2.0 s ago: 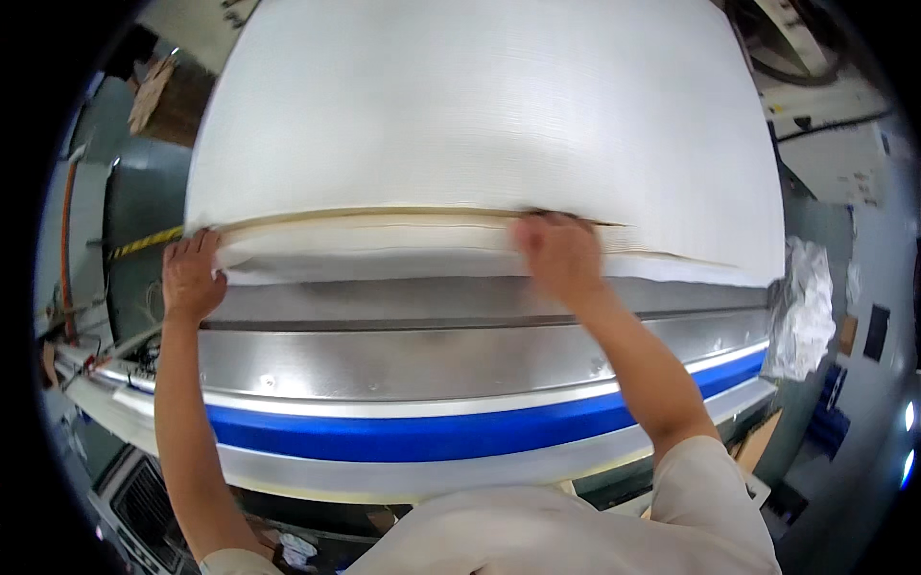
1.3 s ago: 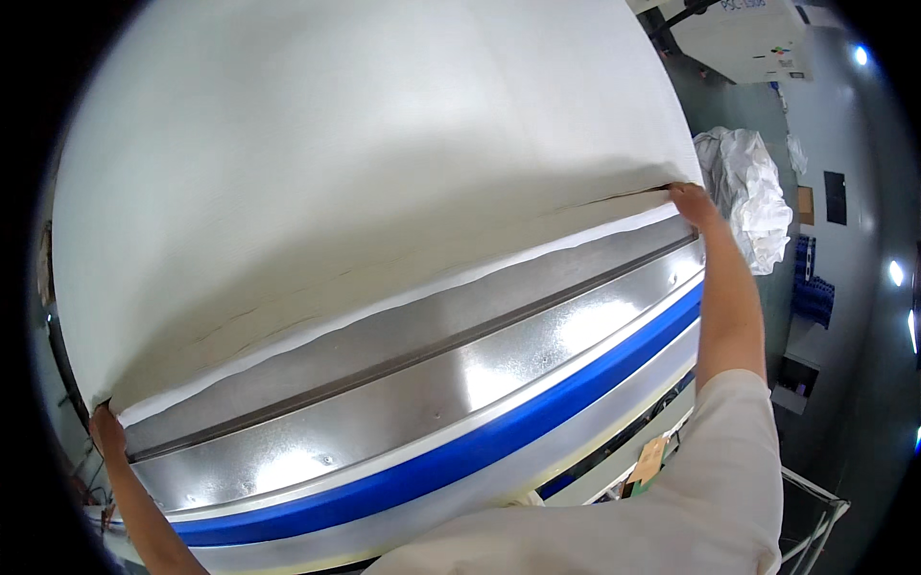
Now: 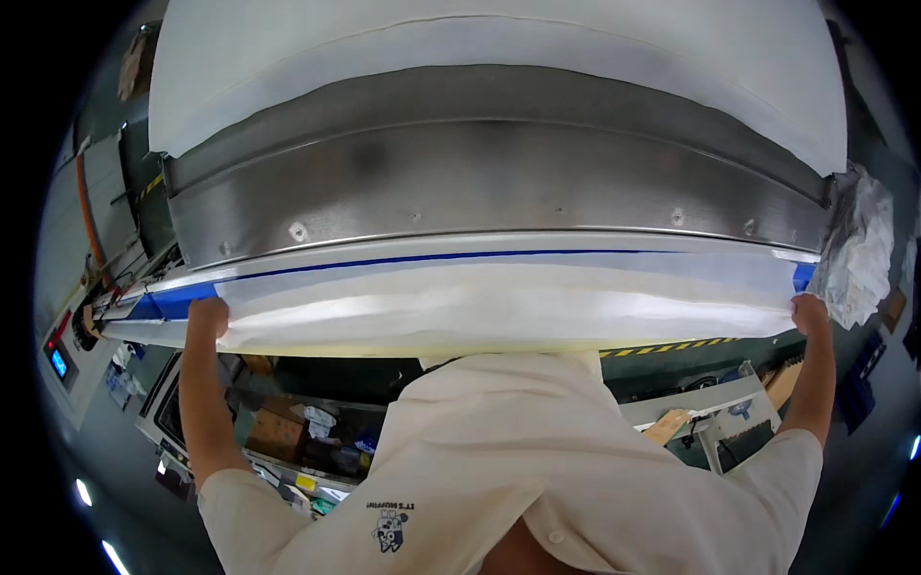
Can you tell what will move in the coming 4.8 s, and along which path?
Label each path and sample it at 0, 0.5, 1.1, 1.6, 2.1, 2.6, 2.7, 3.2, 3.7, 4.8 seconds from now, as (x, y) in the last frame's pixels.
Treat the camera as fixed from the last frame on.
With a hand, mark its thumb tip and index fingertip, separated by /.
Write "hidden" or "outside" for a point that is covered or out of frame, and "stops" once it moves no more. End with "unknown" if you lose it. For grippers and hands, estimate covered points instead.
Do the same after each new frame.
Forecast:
bundle of white folded paper sheets: (504, 299) (456, 291) (552, 279) (494, 281) (494, 281) (494, 281) (494, 281) (494, 281) (494, 281) hidden
bundle of white folded paper sheets: hidden hidden hidden hidden hidden hidden hidden (261, 92) (342, 59) (573, 85)
left hand: (217, 321)/(219, 319) (195, 295)/(194, 295) (230, 253)/(229, 244) (234, 195)/(219, 190) (251, 158)/(233, 150) (251, 156)/(232, 147) (250, 156)/(230, 147) (182, 136)/(161, 126) (185, 155)/(177, 142) (161, 161)/(164, 164)
right hand: (797, 307)/(795, 305) (790, 305)/(792, 305) (786, 297)/(788, 292) (758, 237)/(762, 240) (320, 85)/(333, 78) (188, 94)/(195, 88) (188, 93)/(195, 87) (187, 91)/(194, 86) (192, 114)/(201, 109) (820, 167)/(819, 162)

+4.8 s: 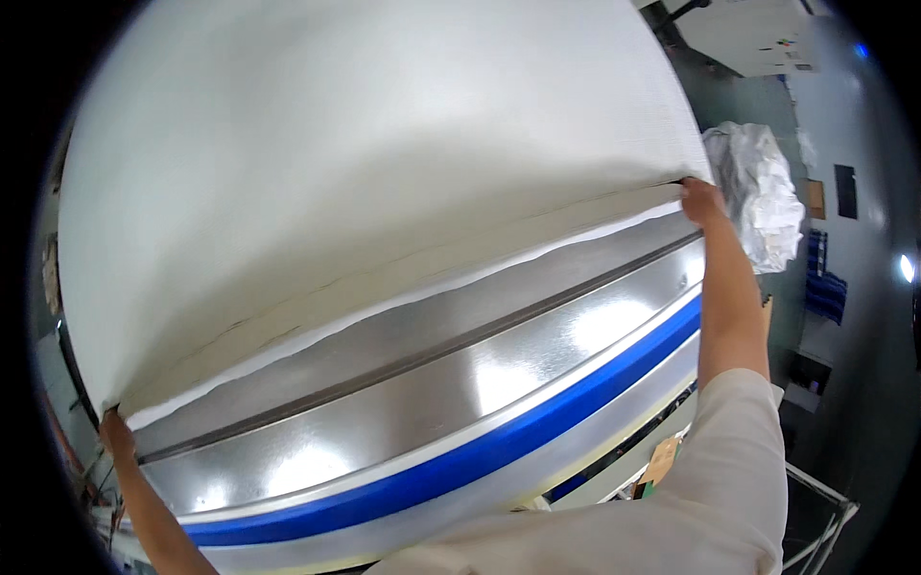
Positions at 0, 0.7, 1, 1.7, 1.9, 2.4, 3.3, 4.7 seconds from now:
bundle of white folded paper sheets: (417, 273) (383, 393) (441, 462) (424, 468) (473, 440) (486, 439) (339, 502) (339, 502)
left hand: (112, 407)/(115, 407) (136, 497)/(137, 483) (211, 546)/(214, 543) (192, 508)/(182, 498) (205, 498)/(197, 487) (198, 496)/(190, 485) (194, 422)/(175, 416) (132, 404)/(113, 393)
right hand: (688, 193)/(685, 187) (760, 257)/(751, 241) (726, 320)/(722, 317) (724, 335)/(723, 328) (717, 339)/(712, 330) (722, 310)/(723, 306) (412, 369)/(416, 358) (110, 364)/(114, 354)

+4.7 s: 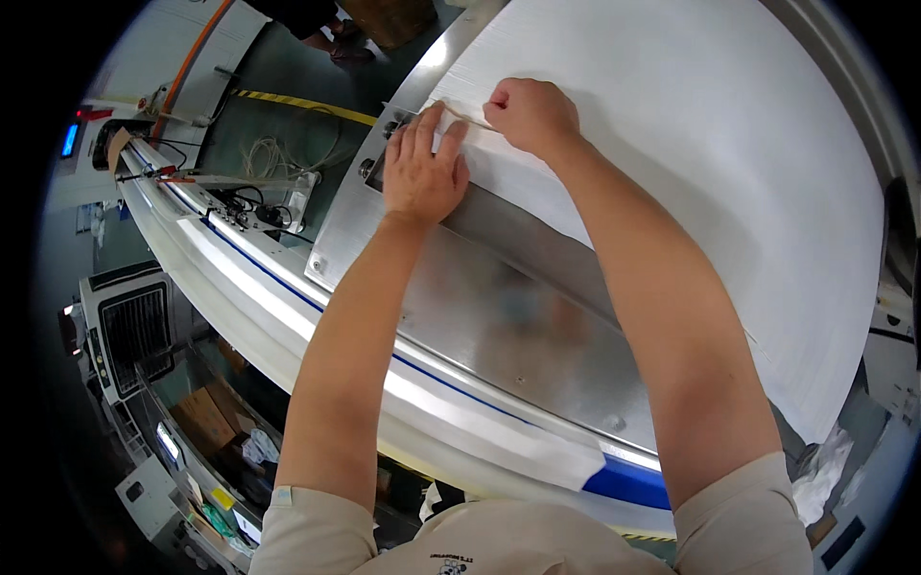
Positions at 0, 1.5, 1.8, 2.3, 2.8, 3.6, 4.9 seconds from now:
bundle of white folded paper sheets: (564, 208) (740, 357) (752, 371) (626, 466) (564, 459) (640, 480) (398, 376)
left hand: (457, 156)/(465, 123) (366, 114)/(361, 117) (354, 127)/(371, 115) (273, 291)/(282, 282) (304, 331)/(296, 323) (364, 293)/(363, 282) (516, 241)/(503, 212)
right hand: (494, 107)/(501, 107) (806, 440)/(807, 438) (820, 455)/(822, 446) (773, 511)/(775, 504) (744, 520)/(744, 523) (745, 523)/(747, 520) (541, 155)/(549, 155)

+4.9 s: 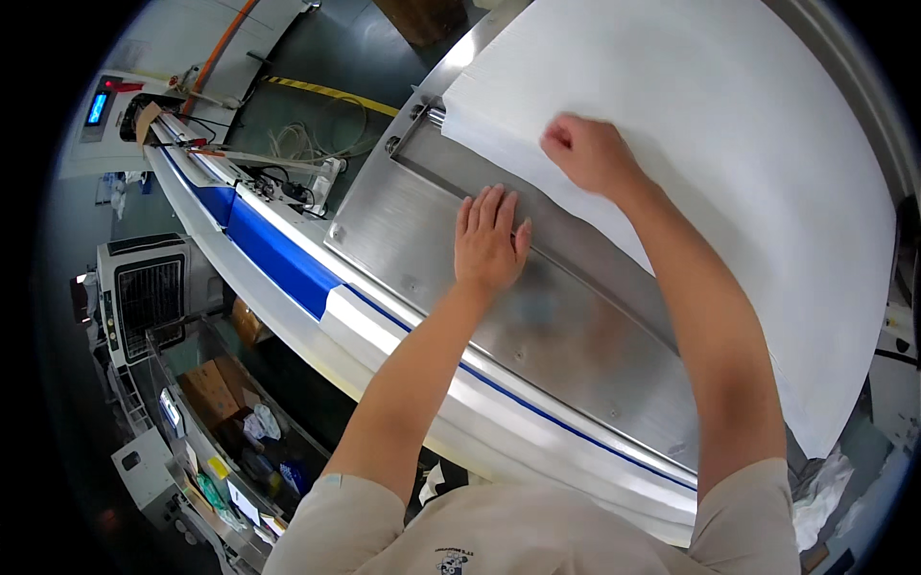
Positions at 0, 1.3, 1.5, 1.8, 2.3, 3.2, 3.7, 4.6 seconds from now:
bundle of white folded paper sheets: hidden (570, 199) (566, 198) (650, 270) (663, 291) (671, 322) (591, 414) (540, 444)
left hand: (522, 222)/(512, 194) (469, 127)/(471, 94) (467, 129)/(468, 103) (439, 140)/(448, 118) (421, 109)/(426, 103) (411, 103)/(421, 101) (297, 226)/(306, 223) (306, 253)/(302, 242)
right hand: (548, 141)/(557, 142) (514, 96)/(517, 97) (512, 95)/(517, 97) (561, 168)/(567, 178) (809, 397)/(797, 411) (819, 466)/(820, 458) (780, 523)/(783, 511) (734, 548)/(735, 547)

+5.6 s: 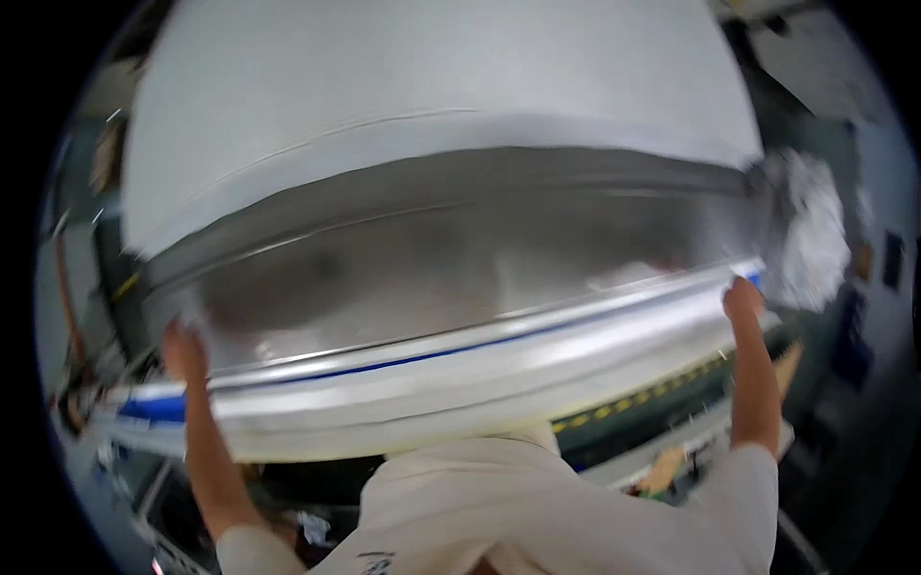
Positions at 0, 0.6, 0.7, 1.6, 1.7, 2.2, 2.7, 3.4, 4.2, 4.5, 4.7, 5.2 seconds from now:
bundle of white folded paper sheets: hidden hidden hidden (296, 168) (297, 168) (300, 168) (303, 167) (416, 153) (493, 174) (470, 190) (436, 184) (449, 331)
left hand: (188, 329)/(174, 318) (198, 266)/(185, 258) (198, 265)/(184, 255) (149, 237)/(131, 223) (150, 238)/(133, 225) (147, 236)/(135, 227) (147, 234)/(137, 225) (150, 265)/(140, 241) (134, 248)/(137, 241) (133, 259)/(136, 254) (120, 261)/(129, 248) (157, 400)/(162, 386)
right hand: (733, 288)/(735, 285) (207, 200)/(217, 192) (166, 203)/(174, 194) (149, 193)/(155, 184) (149, 192)/(155, 185) (148, 193)/(154, 186) (149, 192)/(156, 183) (218, 183)/(242, 175) (737, 150)/(736, 142) (742, 162)/(740, 156) (764, 162)/(757, 151) (776, 268)/(768, 254)

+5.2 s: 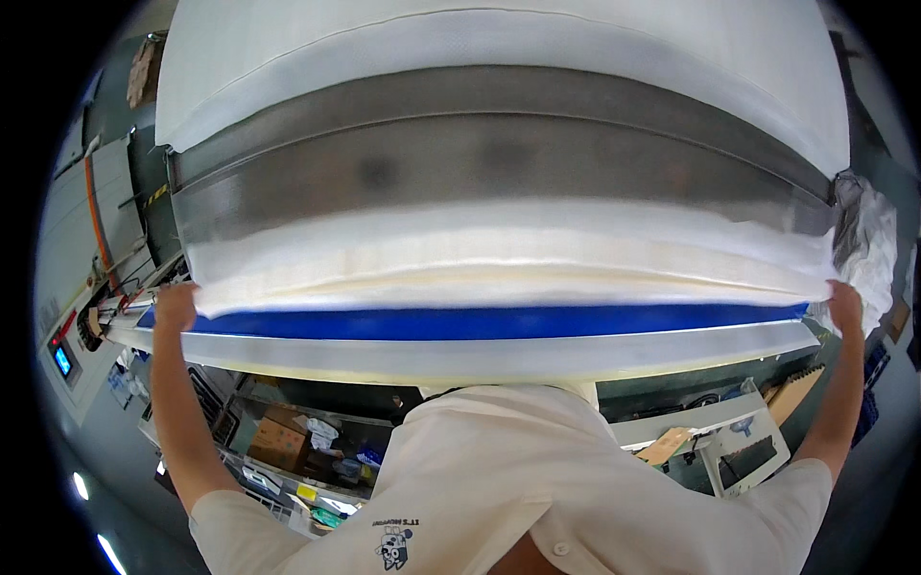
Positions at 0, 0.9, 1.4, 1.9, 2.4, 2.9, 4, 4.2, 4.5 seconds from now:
bundle of white folded paper sheets: (504, 262) (491, 314) (538, 292) (495, 307) stops
bundle of white folded paper sheets: hidden hidden hidden hidden hidden hidden (255, 95) (255, 96) (307, 66)
left hand: (184, 306)/(192, 291) (228, 296)/(212, 279) (210, 284)/(208, 273) (227, 211)/(208, 203) (243, 166)/(229, 156) (243, 166)/(228, 155) (187, 134)/(173, 123) (186, 135)/(174, 123) (188, 153)/(179, 141)
right hand: (834, 299)/(830, 282) (790, 343)/(792, 335) (808, 330)/(811, 329) (771, 243)/(774, 245) (277, 89)/(286, 77) (191, 93)/(200, 85) (192, 86)/(199, 82) (191, 89)/(198, 84) (195, 113)/(208, 107)

